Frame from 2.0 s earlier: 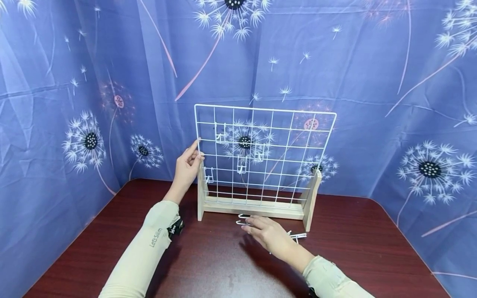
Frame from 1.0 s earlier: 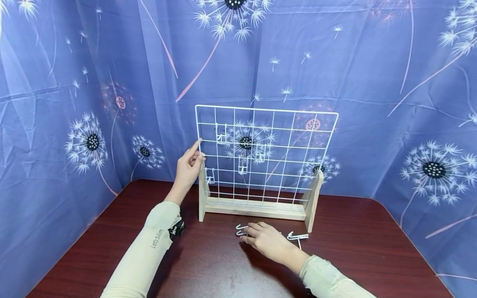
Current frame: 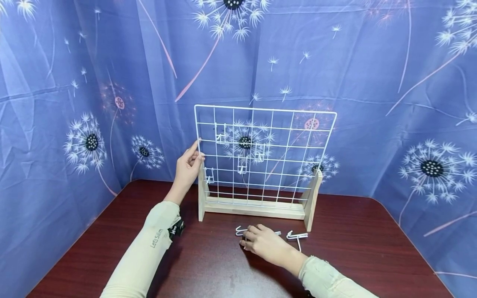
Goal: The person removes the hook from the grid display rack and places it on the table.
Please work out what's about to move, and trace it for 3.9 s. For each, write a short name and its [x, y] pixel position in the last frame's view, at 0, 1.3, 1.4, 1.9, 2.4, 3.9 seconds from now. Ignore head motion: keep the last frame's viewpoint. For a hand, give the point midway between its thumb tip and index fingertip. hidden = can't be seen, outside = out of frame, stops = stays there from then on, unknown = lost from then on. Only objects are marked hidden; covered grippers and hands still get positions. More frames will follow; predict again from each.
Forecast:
right hand: [246, 246] [253, 210] [254, 206] [259, 186] [266, 166] [259, 157]

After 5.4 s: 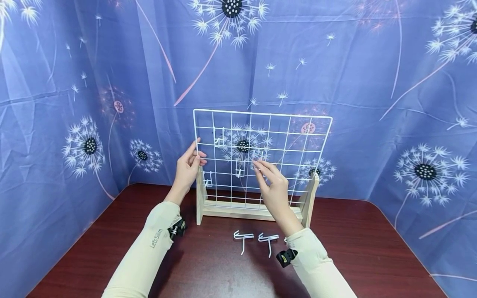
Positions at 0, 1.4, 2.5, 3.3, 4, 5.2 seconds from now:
white metal hook: [257, 161] [246, 187] [234, 195] [228, 201] [223, 212] [219, 225]
right hand: [256, 165] [246, 190] [234, 202] [230, 210] [225, 223] [220, 235]

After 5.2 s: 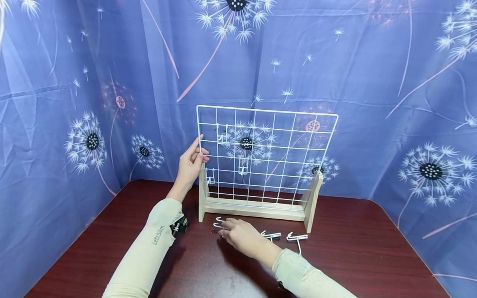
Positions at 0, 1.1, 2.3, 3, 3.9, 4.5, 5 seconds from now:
white metal hook: [221, 223] [219, 229] [219, 231] [218, 231] [222, 232] stops
right hand: [223, 233] [220, 240] [221, 244] [222, 243] [237, 207] [249, 177] [244, 171]

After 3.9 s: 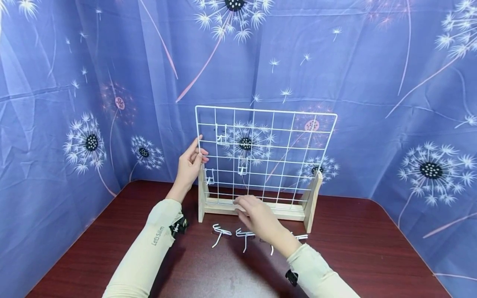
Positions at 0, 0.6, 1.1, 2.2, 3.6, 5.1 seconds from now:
white metal hook: [242, 169] [242, 169] [242, 169] [242, 169] [246, 166] [256, 178]
right hand: [237, 207] [248, 177] [243, 171] [241, 170] [246, 167] [259, 185]

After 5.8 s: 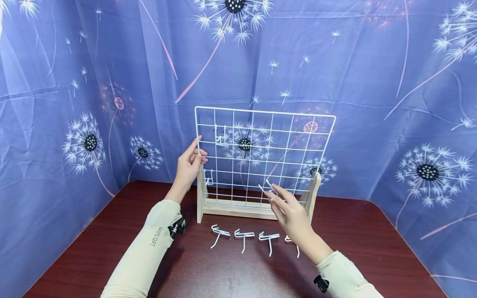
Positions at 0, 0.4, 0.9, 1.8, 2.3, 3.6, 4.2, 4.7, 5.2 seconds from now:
white metal hook: [267, 189] [274, 198] [284, 213] [284, 239] [283, 248] [283, 255] stops
right hand: [270, 197] [279, 207] [287, 222] [289, 248] [288, 256] [288, 264] [271, 236] [257, 207] [248, 183]

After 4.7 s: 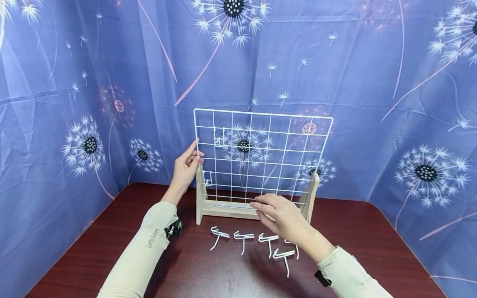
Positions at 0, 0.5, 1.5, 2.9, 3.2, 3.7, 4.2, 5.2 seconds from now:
white metal hook: [219, 142] [219, 142] [219, 142] [219, 138] [221, 138] [221, 132] [224, 134] [238, 147]
right hand: [256, 208] [247, 184] [230, 148] [217, 140] [218, 140] [220, 136] [223, 139] [239, 154]

